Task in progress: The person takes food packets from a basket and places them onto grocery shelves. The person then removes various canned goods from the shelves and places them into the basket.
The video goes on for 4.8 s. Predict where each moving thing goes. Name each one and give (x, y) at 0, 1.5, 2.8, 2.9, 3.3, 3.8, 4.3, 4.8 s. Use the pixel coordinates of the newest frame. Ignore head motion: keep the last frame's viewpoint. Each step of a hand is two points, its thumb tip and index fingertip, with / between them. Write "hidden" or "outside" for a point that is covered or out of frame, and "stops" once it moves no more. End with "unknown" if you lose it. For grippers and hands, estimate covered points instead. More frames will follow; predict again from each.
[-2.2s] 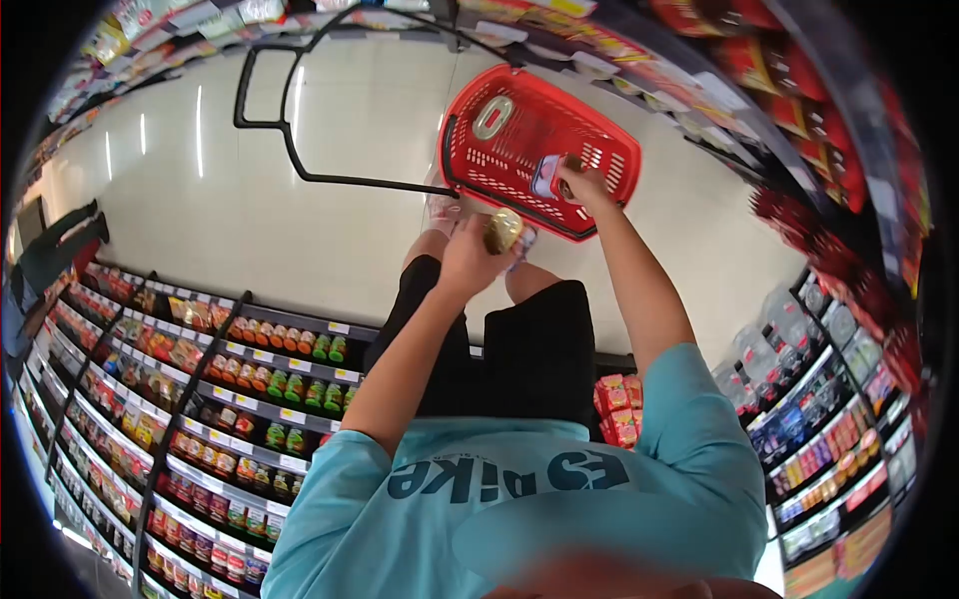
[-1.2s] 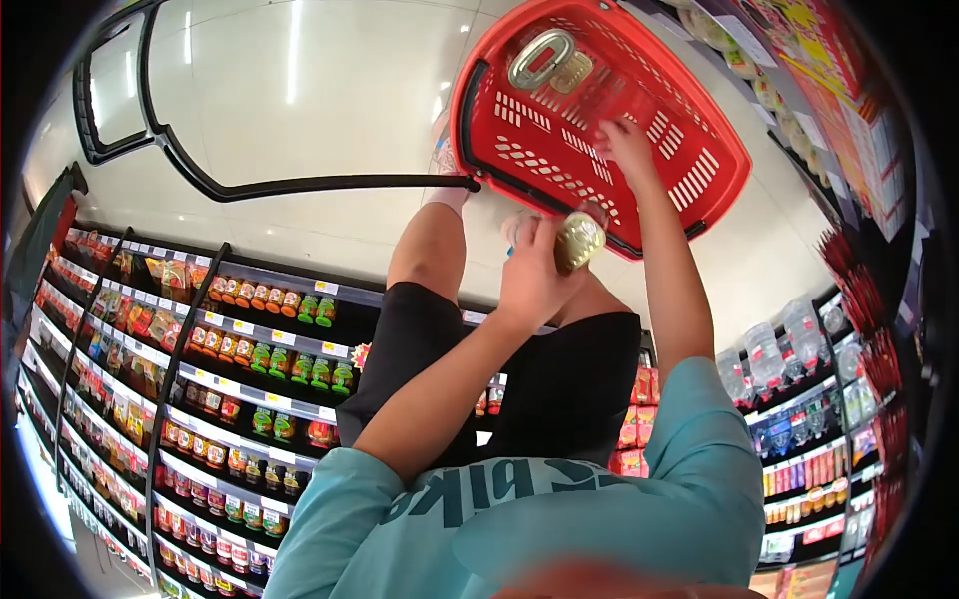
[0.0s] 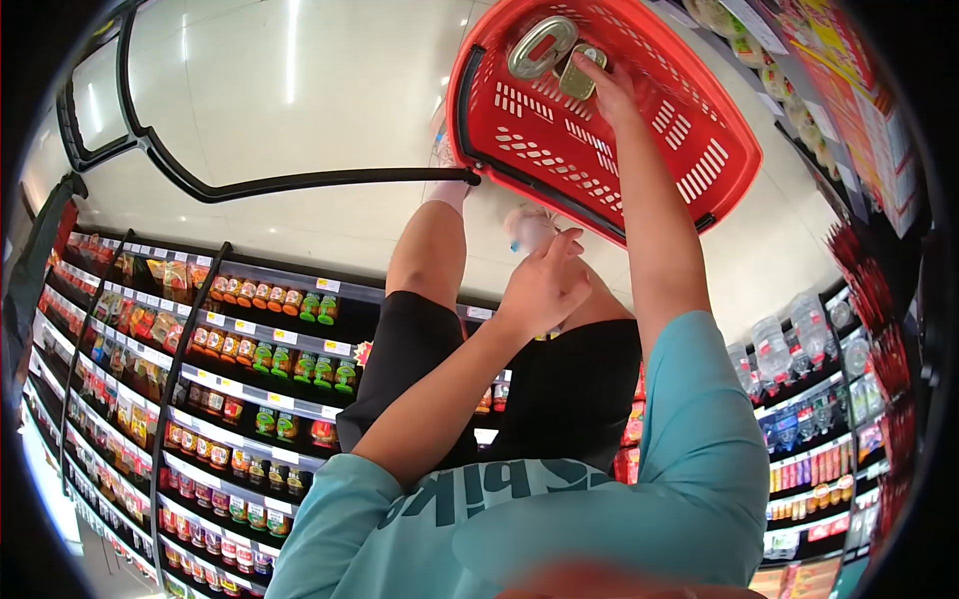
rectangular luncheon meat can with gold lid: (581, 72) (602, 107) (602, 107) (602, 107) (602, 107) (602, 107) (602, 107) hidden
rectangular luncheon meat can with gold lid: hidden hidden hidden hidden hidden hidden (651, 376) (599, 87)
left hand: (584, 279)/(575, 233) (330, 528)/(323, 505) (225, 444)/(219, 413) (225, 438)/(220, 407) (205, 457)/(196, 421) unknown

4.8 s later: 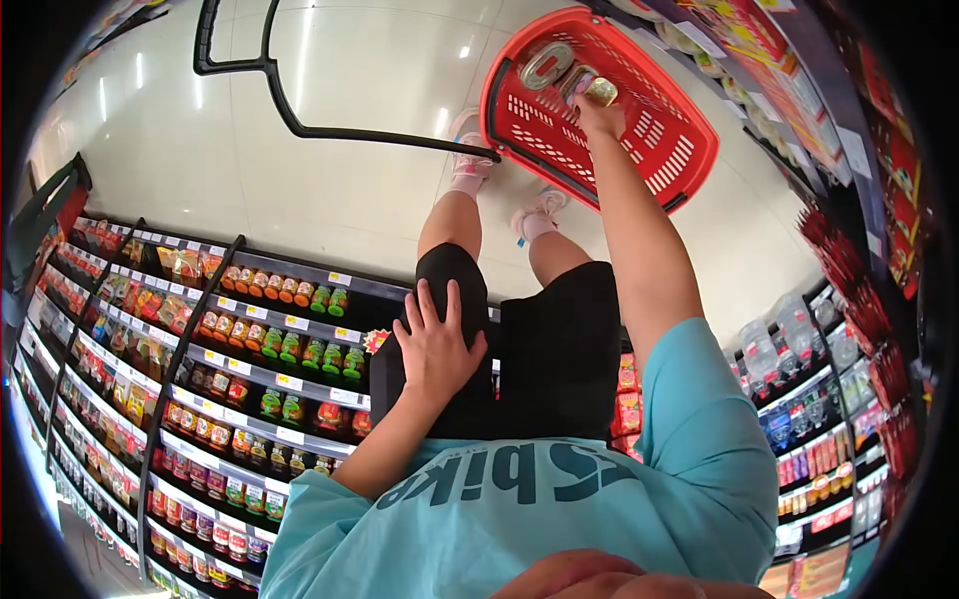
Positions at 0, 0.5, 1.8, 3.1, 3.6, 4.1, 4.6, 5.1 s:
left hand: (474, 335)/(449, 282) (472, 337)/(443, 285) (300, 373)/(295, 343) (391, 379)/(400, 375) (396, 375)/(406, 373) (331, 353)/(343, 340) outside/(597, 597) unknown

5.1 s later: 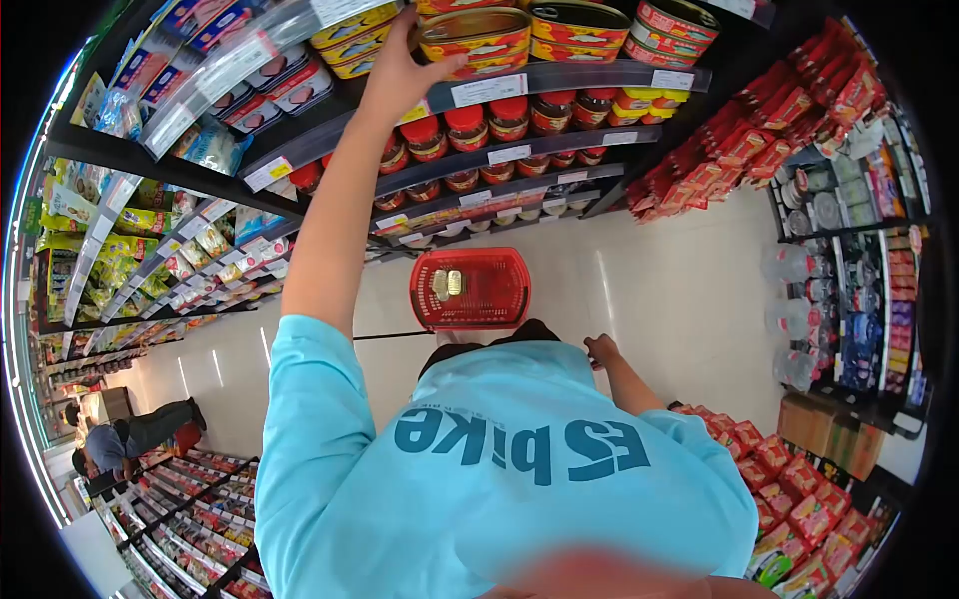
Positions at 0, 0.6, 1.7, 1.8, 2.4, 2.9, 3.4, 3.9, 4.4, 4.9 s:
oval yellow and red fish can: (474, 31) (437, 49) (463, 303) (451, 295) (463, 281) (479, 290) (487, 295) (478, 292) (466, 287) (466, 287)
left hand: (469, 61)/(425, 9) (462, 83)/(411, 35) (410, 346)/(401, 337) (411, 356)/(405, 348) (407, 368)/(402, 357) (417, 363)/(414, 352) (435, 364)/(436, 353) (433, 354)/(432, 342) (441, 342)/(440, 320) (467, 352)/(461, 322)
right hand: (585, 340)/(591, 354) (601, 323)/(607, 326) (447, 301)/(461, 303) (431, 291)/(446, 293) (443, 282)/(467, 280) (462, 287)/(488, 288) (479, 286)/(489, 289) (475, 295)/(482, 293) (478, 182)/(485, 164) (487, 73)/(486, 22)

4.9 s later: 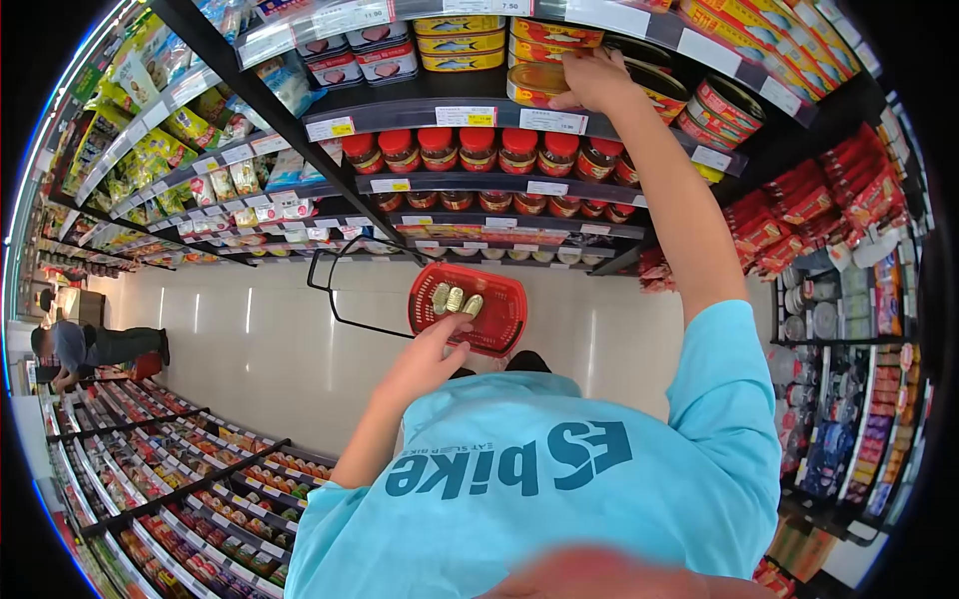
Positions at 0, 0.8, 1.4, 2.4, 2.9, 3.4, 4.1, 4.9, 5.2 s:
oval yellow and red fish can: (545, 84) (498, 85) (424, 308) (471, 317) (470, 317) (470, 317) (472, 307) stops
left hand: (466, 347)/(468, 319) (421, 338)/(429, 321) (426, 325)/(416, 311) (446, 381)/(446, 380) (449, 381)/(448, 381) (451, 384)/(451, 384) (455, 349)/(458, 337) (649, 113)/(671, 76) (637, 110)/(658, 74)
right hand: (557, 106)/(569, 62) (513, 106)/(525, 57) (422, 312)/(429, 324) (469, 305)/(481, 310) (470, 305)/(480, 310) (472, 306)/(481, 312) (524, 336)/(535, 329) (584, 398)/(593, 397) (585, 414)/(589, 415)

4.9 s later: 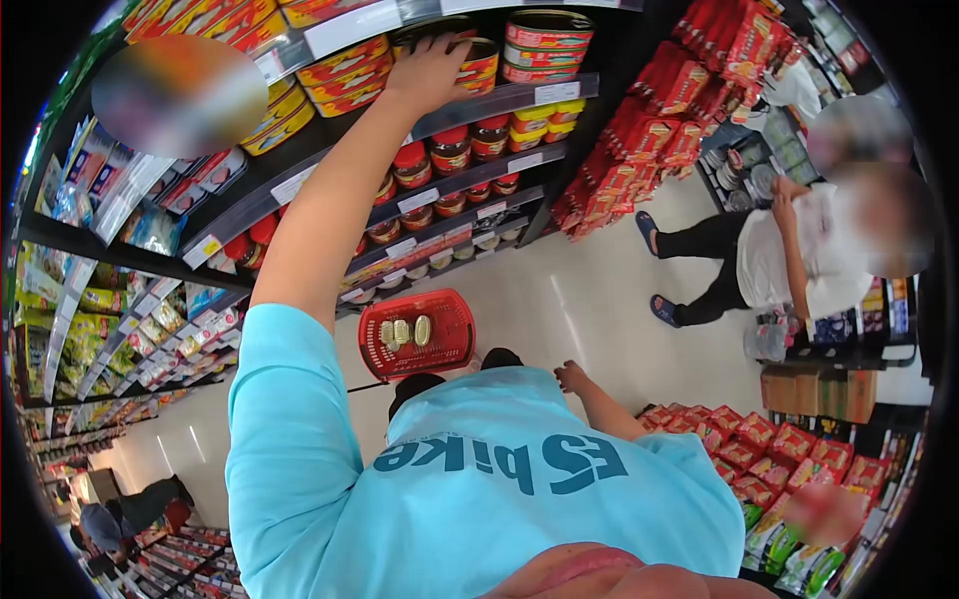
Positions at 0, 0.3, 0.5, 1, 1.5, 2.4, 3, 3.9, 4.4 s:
oval yellow and red fish can: (457, 60) (446, 56) (434, 56) (463, 103) (409, 327) (433, 338) (428, 335) (420, 330) (420, 330)
oval yellow and red fish can: hidden hidden hidden (418, 47) hidden hidden hidden (383, 102) (398, 87)
left hand: (464, 86)/(468, 38) (451, 89)/(455, 43) (441, 88)/(438, 41) (445, 132)/(463, 73) (394, 336)/(399, 307) (424, 424)/(425, 419) (431, 427)/(430, 424) (349, 424)/(345, 416) (358, 459)/(357, 456)
right hand: (553, 371)/(563, 365) (562, 385)/(567, 383) (558, 377)/(565, 370) (529, 338)/(534, 327) (406, 329)/(411, 318) (427, 335)/(427, 334) (425, 330)/(431, 329) (397, 122)/(441, 93) (377, 105)/(443, 64)

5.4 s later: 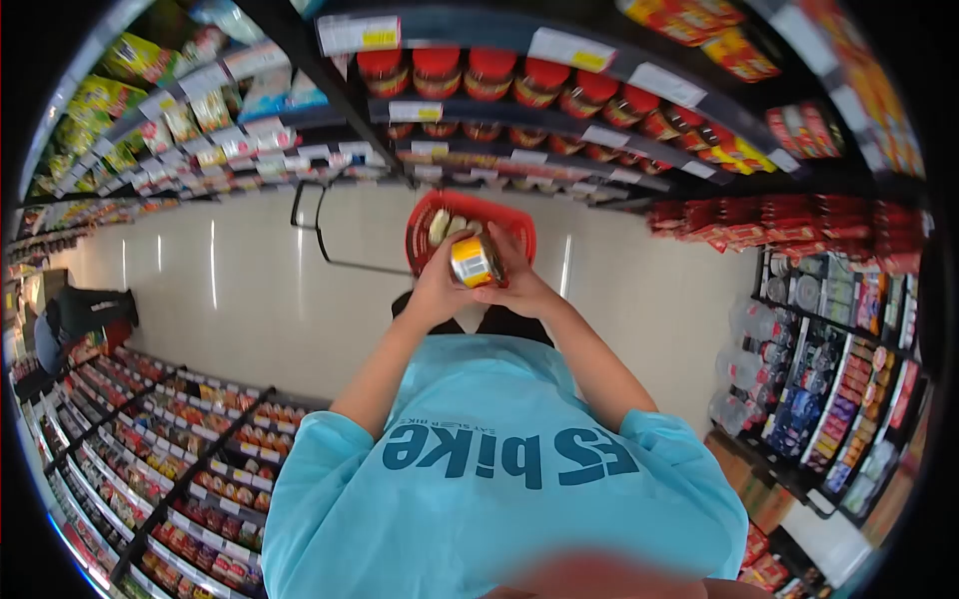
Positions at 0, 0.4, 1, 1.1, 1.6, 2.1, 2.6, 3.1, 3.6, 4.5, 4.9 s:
oval yellow and red fish can: (471, 237) (471, 237) hidden hidden hidden hidden (500, 261) (594, 310) (669, 259) (694, 63) hidden
oval yellow and red fish can: (477, 261) (480, 264) (478, 241) (478, 241) (481, 242) (484, 246) (513, 244) (584, 265) (678, 231) (706, 40) hidden
left hand: (494, 288)/(471, 234) (469, 305)/(459, 290) (481, 342)/(480, 343) (481, 342)/(481, 344) (481, 340)/(482, 342) (483, 341)/(484, 345) (478, 301)/(478, 296) (578, 299)/(577, 246) (667, 259)/(664, 201) (690, 64)/(658, 10) (562, 171)/(579, 151)
right hand: (479, 288)/(494, 224) (475, 258)/(482, 256) (470, 235)/(476, 237) (471, 235)/(478, 237) (484, 226)/(488, 228) (475, 239)/(488, 236) (510, 246)/(515, 240) (594, 295)/(577, 258) (682, 284)/(693, 202) (715, 75)/(737, 45) (625, 191)/(633, 165)

